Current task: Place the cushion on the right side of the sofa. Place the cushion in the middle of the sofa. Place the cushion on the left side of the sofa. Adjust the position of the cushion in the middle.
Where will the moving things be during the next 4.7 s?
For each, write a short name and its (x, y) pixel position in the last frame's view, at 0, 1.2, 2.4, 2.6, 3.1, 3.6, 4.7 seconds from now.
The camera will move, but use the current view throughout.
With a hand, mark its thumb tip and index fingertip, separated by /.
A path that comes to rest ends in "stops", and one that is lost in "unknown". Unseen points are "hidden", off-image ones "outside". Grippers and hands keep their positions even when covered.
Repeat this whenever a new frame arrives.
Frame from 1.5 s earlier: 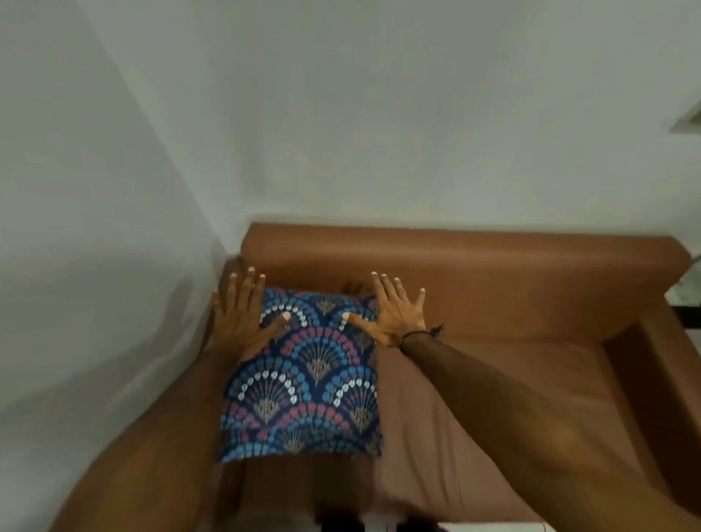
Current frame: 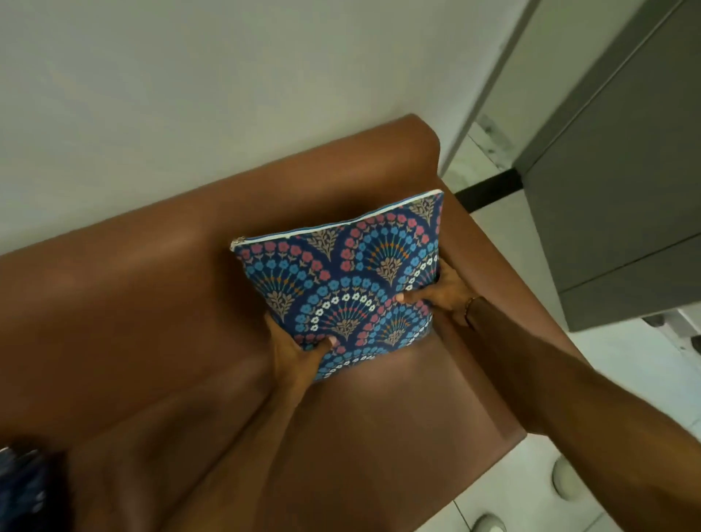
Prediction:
blue patterned cushion: (350, 285) (388, 274) stops
blue patterned cushion: (22, 491) (22, 491) (176, 366) (189, 366) (221, 352) stops
left hand: (340, 340)/(286, 303) outside (124, 428)/(55, 413) (130, 441)/(62, 424) outside outside (98, 506)/(36, 478)
right hand: (396, 297)/(414, 260) outside (220, 396)/(242, 347) (215, 402)/(236, 357) outside outside (189, 445)/(218, 435)

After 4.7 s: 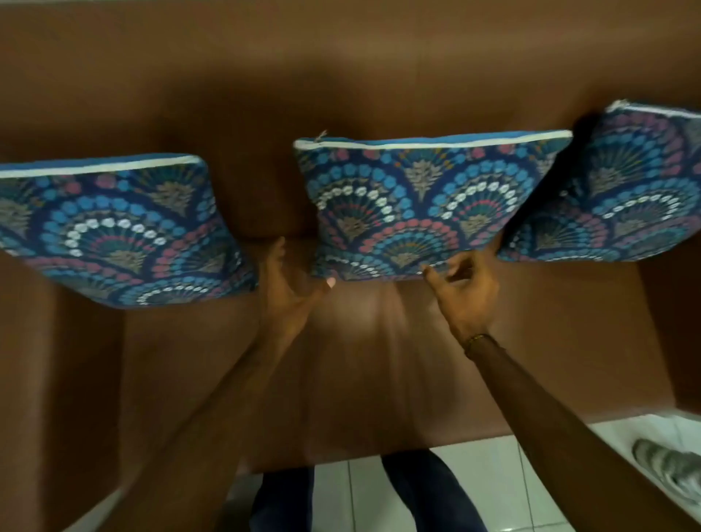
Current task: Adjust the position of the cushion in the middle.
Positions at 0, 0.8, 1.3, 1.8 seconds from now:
blue patterned cushion: (418, 206) (387, 203) (357, 209) (357, 209)
left hand: (336, 285)/(284, 242) (396, 239)/(319, 220) (605, 250)/(557, 206) (650, 212)/(589, 174)
right hand: (423, 268)/(449, 271) (463, 241)/(508, 192) (689, 235)/outside (700, 199)/outside

